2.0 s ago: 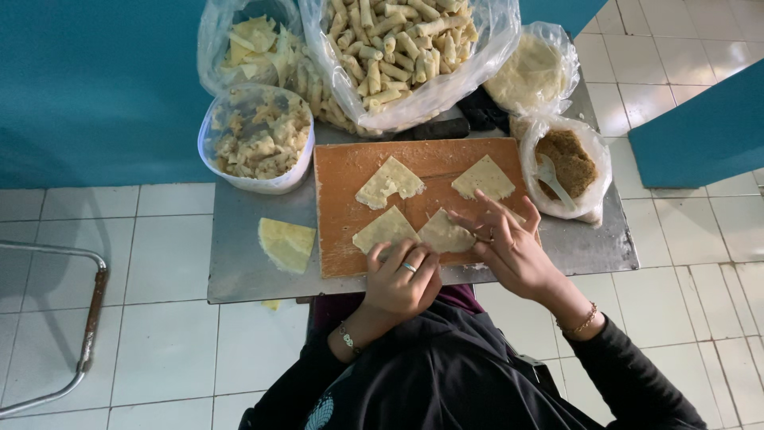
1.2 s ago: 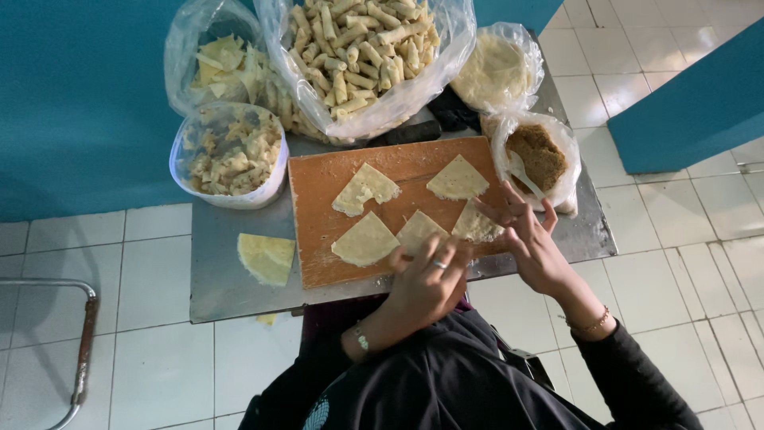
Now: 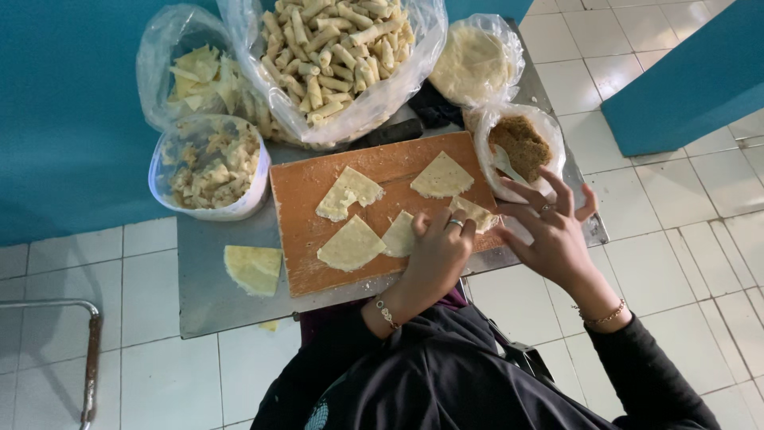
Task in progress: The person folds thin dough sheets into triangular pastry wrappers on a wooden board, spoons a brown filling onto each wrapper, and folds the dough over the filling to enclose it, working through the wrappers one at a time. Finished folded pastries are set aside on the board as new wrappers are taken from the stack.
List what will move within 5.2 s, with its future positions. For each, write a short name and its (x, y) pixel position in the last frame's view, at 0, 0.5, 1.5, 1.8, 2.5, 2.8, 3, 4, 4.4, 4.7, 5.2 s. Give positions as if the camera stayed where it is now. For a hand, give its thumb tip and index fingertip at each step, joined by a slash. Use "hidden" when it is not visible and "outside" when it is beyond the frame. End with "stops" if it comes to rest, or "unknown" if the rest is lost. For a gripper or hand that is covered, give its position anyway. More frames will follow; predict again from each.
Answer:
left hand: (464, 239)/(470, 229) (463, 250)/(467, 240) (465, 263)/(464, 242) (464, 263)/(464, 242) (468, 264)/(465, 245) (470, 267)/(467, 247) (476, 271)/(472, 248) (501, 269)/(493, 253) (500, 266)/(491, 260) (492, 265)/(495, 245) (485, 260)/(482, 244)
right hand: (496, 230)/(498, 214) (488, 240)/(492, 235) (481, 242)/(471, 209) (480, 243)/(473, 207) (483, 250)/(486, 224) (483, 254)/(485, 230) (483, 250)/(483, 222) (206, 190)/(221, 187) (192, 193)/(206, 185) (261, 151)/(263, 149) (487, 151)/(488, 131)

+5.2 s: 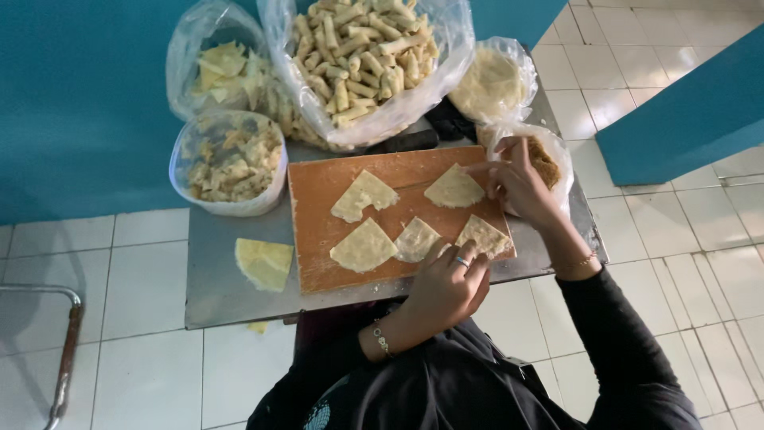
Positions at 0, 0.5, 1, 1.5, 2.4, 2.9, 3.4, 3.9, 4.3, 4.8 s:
left hand: (487, 274)/(485, 257) (473, 230)/(454, 207) (453, 223)/(450, 203) (448, 225)/(450, 206) (450, 223)/(450, 207) (457, 230)/(450, 206) (386, 229)/(374, 211) (357, 220)/(355, 214) stops
right hand: (494, 168)/(497, 148) (468, 202)/(465, 170) (472, 198)/(455, 165) (467, 210)/(461, 164) (486, 196)/(476, 169) (469, 194)/(459, 154) (479, 201)/(468, 172) (385, 209)/(374, 190) (395, 199)/(374, 172) (404, 195)/(386, 180)

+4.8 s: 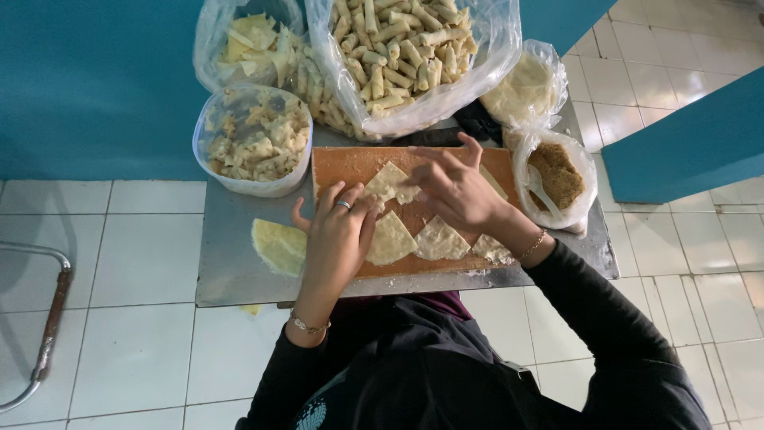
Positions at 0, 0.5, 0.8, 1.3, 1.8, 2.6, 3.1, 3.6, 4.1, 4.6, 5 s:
small white plastic spoon: (541, 190) (541, 190) (541, 190) (541, 190) (541, 190) (541, 190) (541, 190) (541, 190) (541, 190) (541, 180) (547, 168)
left hand: (374, 212)/(373, 203) (373, 213)/(371, 206) (374, 212)/(372, 201) (373, 211)/(370, 202) (372, 211)/(371, 200) (364, 212)/(364, 198) (363, 214)/(362, 200) (362, 215)/(362, 200) (345, 211)/(346, 204) (335, 210)/(338, 204) (333, 209)/(334, 204)
right hand: (421, 191)/(404, 175) (408, 201)/(385, 170) (419, 187)/(407, 144) (425, 190)/(408, 158) (442, 198)/(428, 176) (463, 251)/(456, 223) (413, 305)/(423, 265) (473, 279)/(467, 252) (531, 223)/(550, 236) (537, 195)/(544, 200) (543, 172)/(541, 179)

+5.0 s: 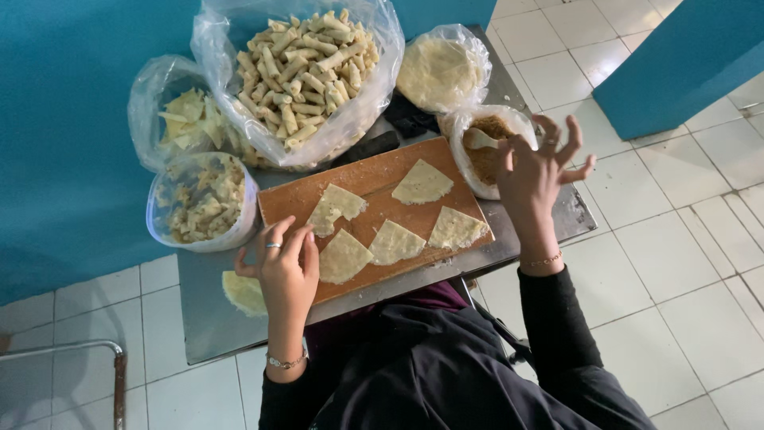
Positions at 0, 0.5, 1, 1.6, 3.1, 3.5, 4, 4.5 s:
small white plastic spoon: (486, 141) (494, 151) (482, 176) (422, 231) (424, 228) (374, 243) (367, 248) (364, 247)
left hand: (311, 238)/(311, 233) (310, 238)/(311, 233) (306, 241)/(308, 232) (378, 266)/(385, 243) (386, 269)/(389, 249) (327, 281)/(332, 264) (340, 281)/(346, 260) (341, 285)/(345, 270)
right hand: (501, 142)/(502, 148) (523, 153)/(521, 159) (521, 183)/(517, 191) (457, 233)/(459, 229) (461, 229)/(463, 225) (410, 245)/(414, 241) (400, 247)/(404, 243) (402, 248)/(405, 243)

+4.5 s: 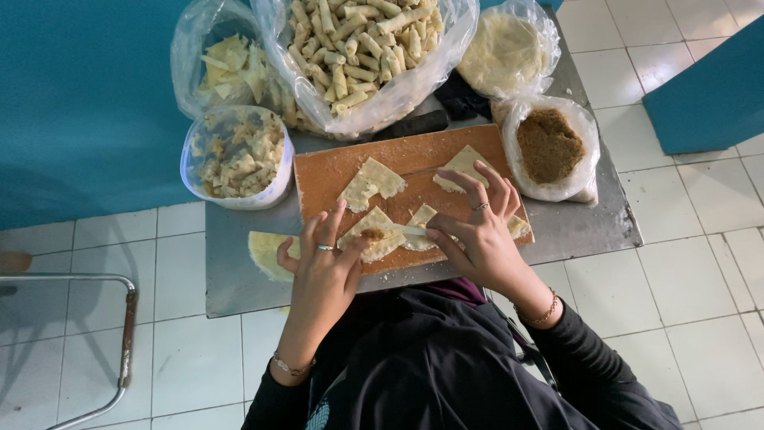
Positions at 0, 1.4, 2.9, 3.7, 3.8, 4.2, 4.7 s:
small white plastic spoon: (398, 229) (507, 225) (561, 170) (517, 221) (518, 220) (517, 220) (518, 189)
left hand: (359, 262)/(365, 247) (378, 243)/(379, 239) (438, 269)/(422, 276) (471, 244)/(489, 219) (471, 242)/(486, 218) (474, 246)/(480, 224) (437, 220)/(444, 194)
right hand: (429, 235)/(433, 230) (552, 248)/(555, 252) (603, 185)/(599, 190) (552, 230)/(556, 235) (552, 230)/(554, 235) (552, 228)/(552, 235) (559, 199)/(562, 207)

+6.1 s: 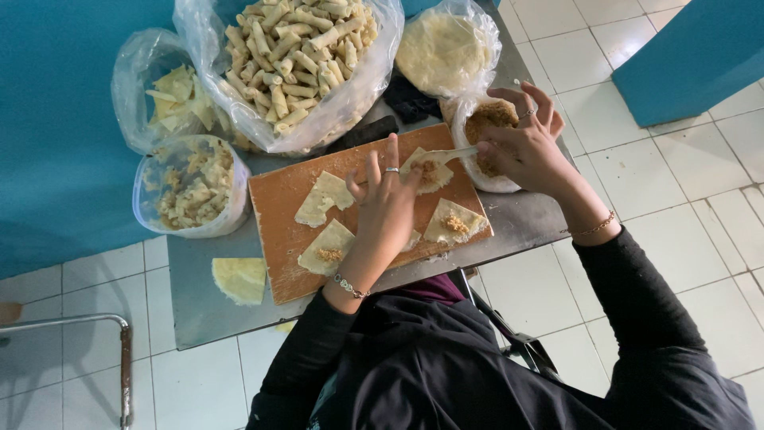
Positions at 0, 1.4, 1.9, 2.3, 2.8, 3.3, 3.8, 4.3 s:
small white plastic spoon: (446, 155) (356, 174) (357, 174) (357, 172) (365, 170) (536, 132) (491, 156) (491, 156)
left hand: (405, 192)/(416, 174) (320, 218)/(346, 187) (317, 223)/(339, 196) (317, 228)/(333, 190) (330, 215)/(332, 199) (354, 222)/(342, 225) (377, 252)/(367, 243) (312, 263)/(299, 252)
right hand: (479, 152)/(482, 150) (386, 174)/(388, 169) (385, 174)/(391, 169) (385, 176)/(392, 170) (394, 170)/(402, 165) (576, 157)/(575, 161) (417, 244)/(425, 228) (380, 259)/(385, 247)

